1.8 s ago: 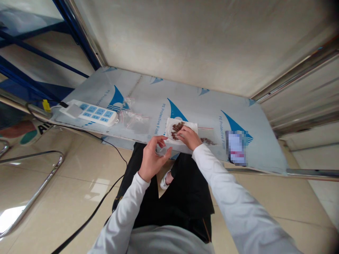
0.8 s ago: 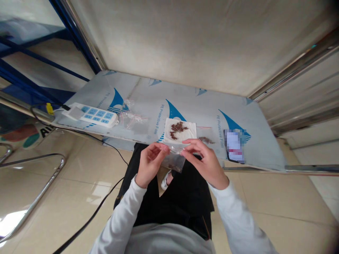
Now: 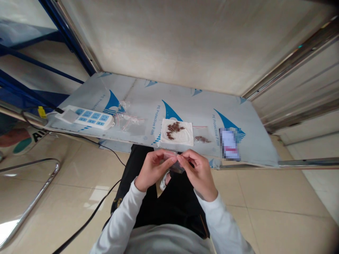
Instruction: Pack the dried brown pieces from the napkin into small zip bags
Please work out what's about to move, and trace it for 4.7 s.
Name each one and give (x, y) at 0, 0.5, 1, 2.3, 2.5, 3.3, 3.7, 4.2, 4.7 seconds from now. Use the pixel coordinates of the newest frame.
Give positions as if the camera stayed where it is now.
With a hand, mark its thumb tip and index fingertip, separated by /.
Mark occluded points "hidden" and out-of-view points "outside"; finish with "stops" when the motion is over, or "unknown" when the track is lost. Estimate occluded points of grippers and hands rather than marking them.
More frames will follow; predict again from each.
small clear zip bag: (175, 162) (178, 159) (190, 155) (204, 137) stops
small clear zip bag: hidden hidden hidden (144, 138) (154, 143) (169, 158) (163, 162) (162, 155) (166, 150)
left hand: (177, 158)/(177, 157) (182, 155)/(181, 156) (154, 142)/(160, 143) (142, 132)/(141, 131) (156, 141)/(156, 139) (174, 162)/(170, 154) (172, 165)/(167, 156) (171, 157)/(166, 148) (176, 153)/(170, 143)
right hand: (178, 158)/(179, 164) (184, 155)/(185, 159) (194, 143)/(194, 143) (171, 136)/(169, 127) (160, 140)/(156, 136) (179, 146)/(176, 149) (182, 130)/(179, 130) (183, 130)/(180, 129) (170, 149)/(168, 146)

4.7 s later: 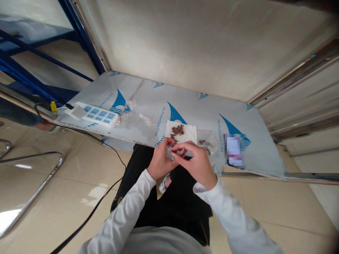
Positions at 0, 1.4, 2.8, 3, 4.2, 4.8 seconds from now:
small clear zip bag: (171, 152) (165, 153) (170, 153) (171, 154) (175, 153) (187, 165)
left hand: (181, 156)/(176, 146) (174, 153)/(167, 146) (178, 155)/(173, 145) (178, 155)/(174, 145) (177, 147)/(177, 149) (193, 159)/(191, 160)
right hand: (175, 151)/(173, 149) (183, 135)/(182, 131) (170, 152)/(166, 151) (170, 153)/(165, 150) (179, 148)/(177, 149) (197, 160)/(194, 164)

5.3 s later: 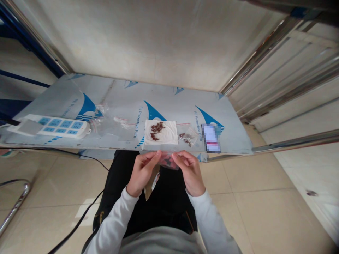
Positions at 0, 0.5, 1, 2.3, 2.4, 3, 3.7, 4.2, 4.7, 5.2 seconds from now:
small clear zip bag: (167, 160) (186, 136) stops
small clear zip bag: (125, 131) (125, 131) (122, 133) (141, 163) (140, 161) (137, 161) (144, 155) (136, 155) (136, 154) (141, 151)
left hand: (163, 153)/(168, 154) (123, 135)/(112, 129) (119, 136)/(119, 135) (148, 164)/(145, 153) (146, 163)/(143, 156) (146, 161)/(141, 154) (152, 157)/(149, 149) (147, 155)/(139, 147) (146, 155)/(138, 147) (151, 152)/(144, 145)
right hand: (173, 156)/(172, 157) (192, 124)/(200, 120) (150, 135)/(152, 127) (145, 156)/(147, 166) (148, 149)/(149, 155) (158, 139)/(157, 138) (145, 155)/(142, 152) (155, 138)/(155, 134) (156, 134)/(154, 134) (152, 132)/(154, 130)

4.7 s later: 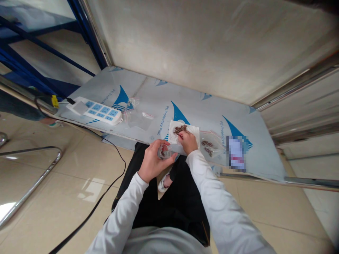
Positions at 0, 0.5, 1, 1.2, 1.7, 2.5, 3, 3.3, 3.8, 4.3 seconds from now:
small clear zip bag: (165, 151) (170, 150) (179, 154) (180, 156) (193, 163) (197, 165) (198, 168) (198, 167) (218, 146) (217, 145)
pinch of dried brown pieces: (179, 134) (184, 132) (178, 149) hidden hidden hidden hidden hidden hidden hidden
left hand: (175, 154)/(168, 145) (180, 153)/(174, 145) (188, 155)/(183, 146) (190, 156)/(185, 145) (179, 143)/(178, 147) (187, 146)/(183, 152) (190, 147)/(189, 153) (188, 149)/(187, 156) (163, 134)/(162, 135) (145, 122)/(143, 119)
right hand: (179, 136)/(177, 135) (184, 134)/(184, 132) (183, 151)/(179, 149) (181, 155)/(177, 156) (193, 145)/(190, 139) (190, 147)/(188, 150) (192, 149)/(188, 151) (194, 154)/(190, 155) (220, 138)/(219, 139) (214, 144)/(216, 137)

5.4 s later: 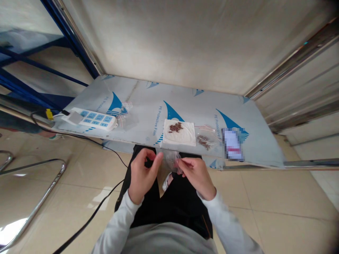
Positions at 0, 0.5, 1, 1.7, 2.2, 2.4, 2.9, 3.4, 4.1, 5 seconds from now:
small clear zip bag: (169, 161) (176, 169) (167, 167) (163, 168) (162, 164) (168, 156) (171, 159) (162, 154) (160, 153) (167, 155)
left hand: (163, 155)/(158, 158) (174, 171)/(171, 179) (172, 170)/(171, 159) (170, 171)/(166, 163) (170, 166)/(165, 158) (175, 160)/(170, 151) (180, 160)/(175, 152) (170, 156)/(163, 148) (168, 153)/(162, 146) (177, 156)/(171, 148)
right hand: (175, 160)/(174, 169) (182, 165)/(178, 165) (175, 153)/(175, 149) (178, 131)/(175, 129) (177, 132)/(174, 130) (175, 151)/(172, 147) (173, 159)/(169, 158) (182, 129)/(179, 127) (182, 129)/(180, 128) (171, 152)/(169, 155)

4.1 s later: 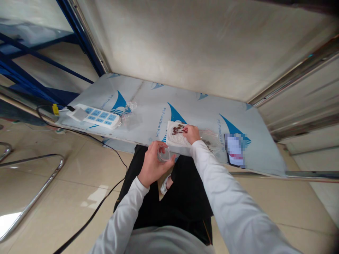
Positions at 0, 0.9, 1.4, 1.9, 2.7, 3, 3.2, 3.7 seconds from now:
small clear zip bag: (164, 155) (172, 157) (166, 154) (173, 154) (177, 157) (178, 158) (178, 159) (179, 161)
left hand: (172, 156)/(166, 148) (181, 159)/(176, 151) (175, 156)/(167, 148) (183, 158)/(177, 148) (174, 145)/(174, 147) (175, 149)/(174, 150) (177, 152)/(177, 153) (183, 159)/(182, 158)
right hand: (185, 132)/(183, 130) (177, 155)/(174, 157) (180, 132)/(178, 132) (175, 157)/(173, 157) (186, 148)/(186, 140) (183, 152)/(181, 149) (181, 156)/(179, 153) (185, 160)/(183, 159)

